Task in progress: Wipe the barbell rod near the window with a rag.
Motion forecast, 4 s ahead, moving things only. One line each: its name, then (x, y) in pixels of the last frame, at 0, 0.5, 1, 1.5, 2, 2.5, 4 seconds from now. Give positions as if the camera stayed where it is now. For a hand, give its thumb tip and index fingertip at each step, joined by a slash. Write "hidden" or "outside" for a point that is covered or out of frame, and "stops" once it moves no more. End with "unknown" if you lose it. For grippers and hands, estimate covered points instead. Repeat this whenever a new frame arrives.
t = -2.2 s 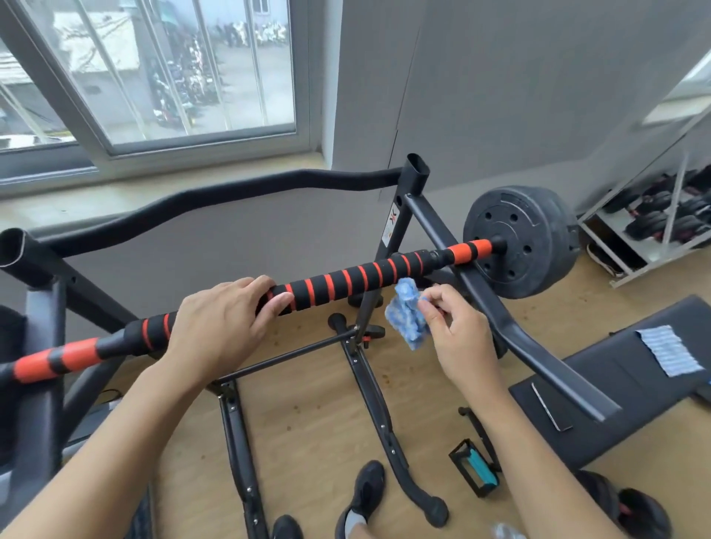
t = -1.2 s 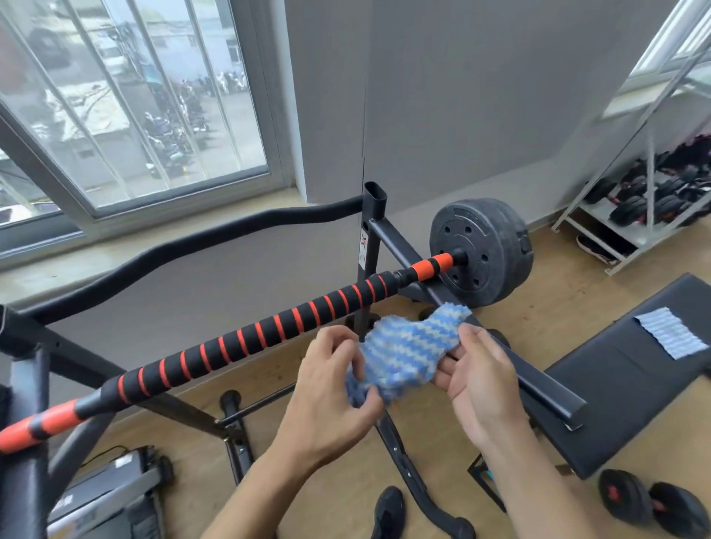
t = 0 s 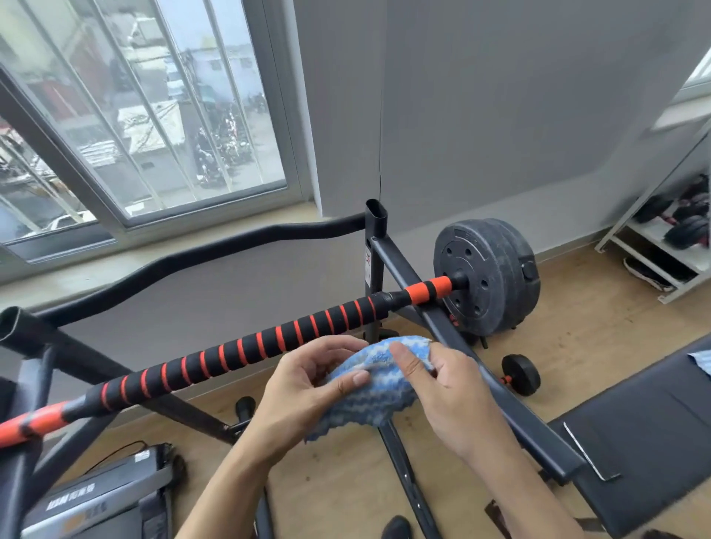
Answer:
blue and white striped rag: (373, 385) (395, 354) (365, 280) (377, 276) (372, 291) (326, 305) (405, 296)
left hand: (368, 371)/(366, 348) (393, 373)/(396, 383) (303, 343)/(282, 326) (291, 337)/(270, 341) (289, 340)/(268, 345) (290, 337)/(265, 346) (287, 313)/(279, 331)
right hand: (397, 342)/(398, 377) (399, 316)/(384, 322) (369, 290)/(368, 286) (389, 294)/(380, 294) (391, 306)/(378, 304) (346, 316)/(328, 304) (412, 326)/(404, 304)

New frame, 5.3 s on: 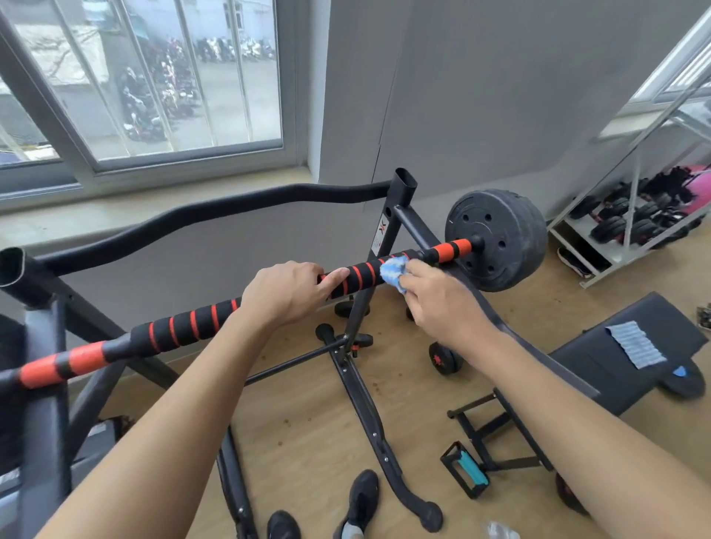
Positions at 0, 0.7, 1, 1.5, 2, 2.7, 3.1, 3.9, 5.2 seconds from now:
blue and white striped rag: (394, 271) (395, 293) (387, 255) (365, 243) (369, 241) (382, 271) (381, 297) (417, 284) (331, 224)
left hand: (346, 269)/(314, 292) (352, 265)/(312, 297) (337, 258)/(314, 281) (319, 254)/(305, 270) (314, 255)/(315, 240) (312, 256)/(312, 241) (313, 263)/(311, 245) (307, 227)/(295, 253) (194, 284)/(158, 320)
right hand: (408, 286)/(405, 289) (404, 311)/(400, 313) (396, 277)/(387, 266) (373, 251)/(366, 251) (377, 252)/(370, 249) (395, 278)/(389, 287) (399, 304)/(390, 309) (420, 295)/(416, 303) (336, 231)/(345, 249)

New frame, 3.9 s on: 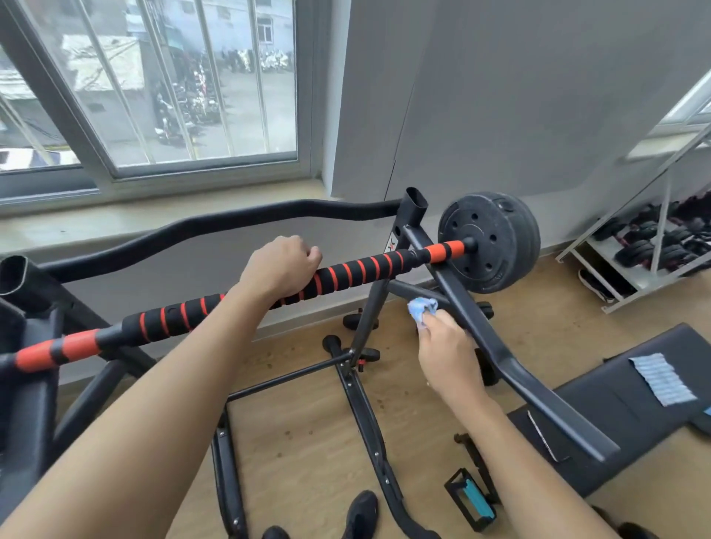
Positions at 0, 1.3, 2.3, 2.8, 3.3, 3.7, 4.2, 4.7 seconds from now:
blue and white striped rag: (422, 310) (334, 245) (299, 283) (329, 256) (351, 249) (324, 264) (304, 289) (208, 326)
left hand: (310, 245)/(297, 272) (190, 300)/(152, 334) (185, 307)/(154, 335) (182, 306)/(158, 329) (185, 311)/(159, 333) (184, 312)/(162, 330) (182, 311)/(159, 333) (155, 311)/(146, 335)
right hand: (425, 322)/(420, 329) (339, 253)/(347, 272) (309, 300)/(324, 315) (337, 277)/(343, 293) (361, 266)/(360, 281) (334, 281)/(333, 299) (306, 300)/(295, 293) (211, 347)/(199, 323)

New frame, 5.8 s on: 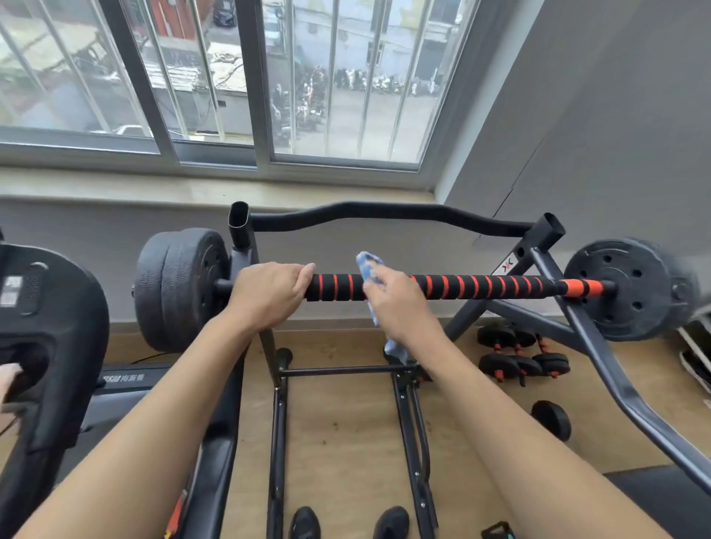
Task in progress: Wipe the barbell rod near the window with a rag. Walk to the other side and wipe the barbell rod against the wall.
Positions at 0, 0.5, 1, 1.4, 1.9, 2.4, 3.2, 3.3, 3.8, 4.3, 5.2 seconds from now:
blue and white striped rag: (370, 272) (325, 287) (345, 284) (318, 282) (328, 361) (440, 315) hidden hidden hidden hidden hidden
left hand: (310, 264)/(298, 284) (302, 291)/(293, 295) (292, 300)/(299, 283) (295, 300)/(299, 279) (295, 302)/(299, 282) (337, 302)/(355, 255) outside unknown
right hand: (369, 277)/(353, 276) (327, 295)/(324, 307) (343, 272)/(347, 290) (330, 291)/(305, 292) (344, 366)/(321, 358) (443, 319)/(425, 311) unknown

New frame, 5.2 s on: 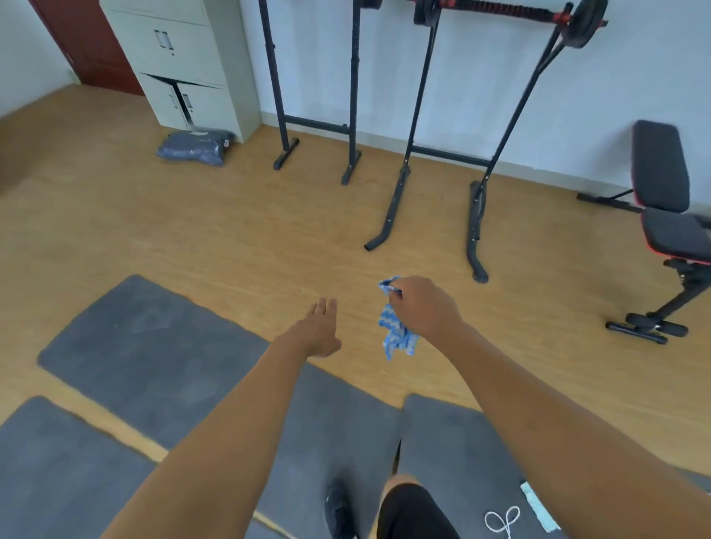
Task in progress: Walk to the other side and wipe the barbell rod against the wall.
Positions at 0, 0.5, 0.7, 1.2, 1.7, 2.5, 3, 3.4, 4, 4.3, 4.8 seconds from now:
blue and white striped rag: (396, 322) (348, 131) (322, 89) (292, 24) outside outside outside outside outside outside outside
left hand: (335, 339)/(331, 296) (309, 165)/(305, 140) (298, 123)/(293, 101) (281, 27)/(291, 32) outside outside outside outside outside outside outside
right hand: (398, 287)/(405, 305) (350, 120)/(355, 120) (328, 81)/(334, 82) (300, 3)/(297, 11) outside outside outside outside outside outside outside

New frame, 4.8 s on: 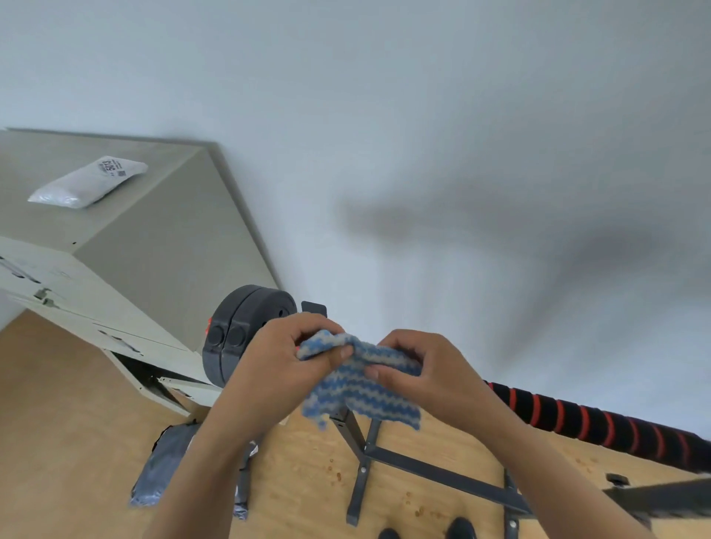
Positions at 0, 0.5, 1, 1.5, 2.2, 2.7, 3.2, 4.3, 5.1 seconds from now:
blue and white striped rag: (358, 380) (363, 390) (286, 343) (293, 364) (311, 351) (307, 351) (303, 351) hidden (330, 362)
left hand: (348, 344)/(348, 343) (358, 375)/(371, 392) (272, 359)/(275, 338) (334, 376)/(338, 338) (307, 366)/(312, 347) (297, 365)/(305, 344) (299, 367)/(302, 350) (309, 364)/(311, 350) (333, 374)/(349, 358)
right hand: (366, 366)/(373, 361) (360, 357)/(353, 354) (394, 392)/(408, 351) (397, 403)/(426, 381) (401, 405)/(438, 395) (407, 396)/(434, 392) (414, 408)/(437, 388) (429, 398)/(429, 380) (429, 405)/(445, 392)

